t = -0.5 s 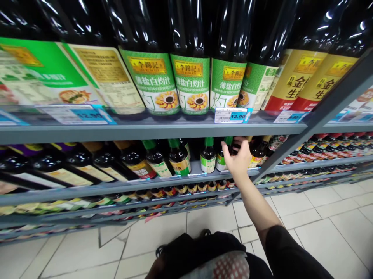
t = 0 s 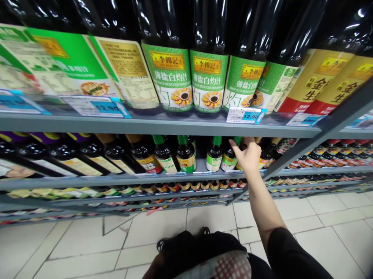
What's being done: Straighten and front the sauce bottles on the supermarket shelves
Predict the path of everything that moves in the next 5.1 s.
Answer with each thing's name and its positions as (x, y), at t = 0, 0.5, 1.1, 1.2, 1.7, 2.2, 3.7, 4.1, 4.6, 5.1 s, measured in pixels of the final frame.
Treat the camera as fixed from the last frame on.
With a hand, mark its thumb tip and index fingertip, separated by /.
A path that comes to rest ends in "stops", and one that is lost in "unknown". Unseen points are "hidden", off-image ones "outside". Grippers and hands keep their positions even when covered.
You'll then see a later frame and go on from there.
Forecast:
green-capped sauce bottle with light green label: (214, 156) (214, 156) (215, 155) (215, 155) (216, 155) (216, 153) (226, 152) stops
green-capped sauce bottle with green and orange label: (165, 156) (165, 156) (165, 156) (165, 156) (165, 156) (165, 156) (162, 157) (161, 157) (159, 156) (152, 155)
right hand: (231, 140)/(239, 142) (233, 143)/(238, 140) (233, 143)/(238, 139) (233, 143)/(238, 138) (233, 144)/(238, 139) (233, 143)/(240, 135) (171, 155)/(185, 145) (173, 155)/(186, 145) stops

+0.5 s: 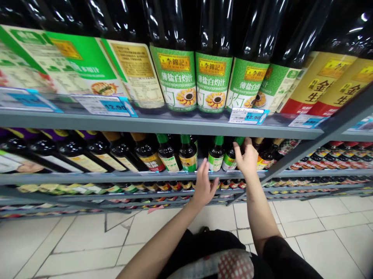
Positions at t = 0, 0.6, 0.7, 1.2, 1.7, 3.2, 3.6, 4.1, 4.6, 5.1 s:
green-capped sauce bottle with light green label: (216, 156) (216, 155) (216, 155) (217, 154) (218, 153) (227, 152) stops
green-capped sauce bottle with green and orange label: (168, 154) (168, 154) (168, 154) (168, 154) (168, 154) (165, 155) (164, 155) (163, 154) (155, 153) (155, 153)
green-capped sauce bottle with green and orange label: (188, 154) (188, 154) (188, 154) (188, 154) (188, 154) (185, 155) (184, 156) (184, 155) (183, 155) (180, 154)
left hand: (216, 180)/(207, 165) (222, 164)/(207, 150) (221, 165)/(210, 151) (221, 165)/(212, 155) (223, 165)/(209, 151) (160, 139)/(164, 132) (167, 138)/(159, 133) (162, 142)/(162, 135) (143, 139)/(136, 130) (134, 157)/(113, 139)
right hand: (235, 143)/(239, 140) (235, 143)/(240, 139) (235, 143)/(240, 139) (234, 143)/(240, 139) (235, 143)/(242, 136) (174, 153)/(187, 143) (176, 153)/(189, 144) (176, 153)/(190, 143) stops

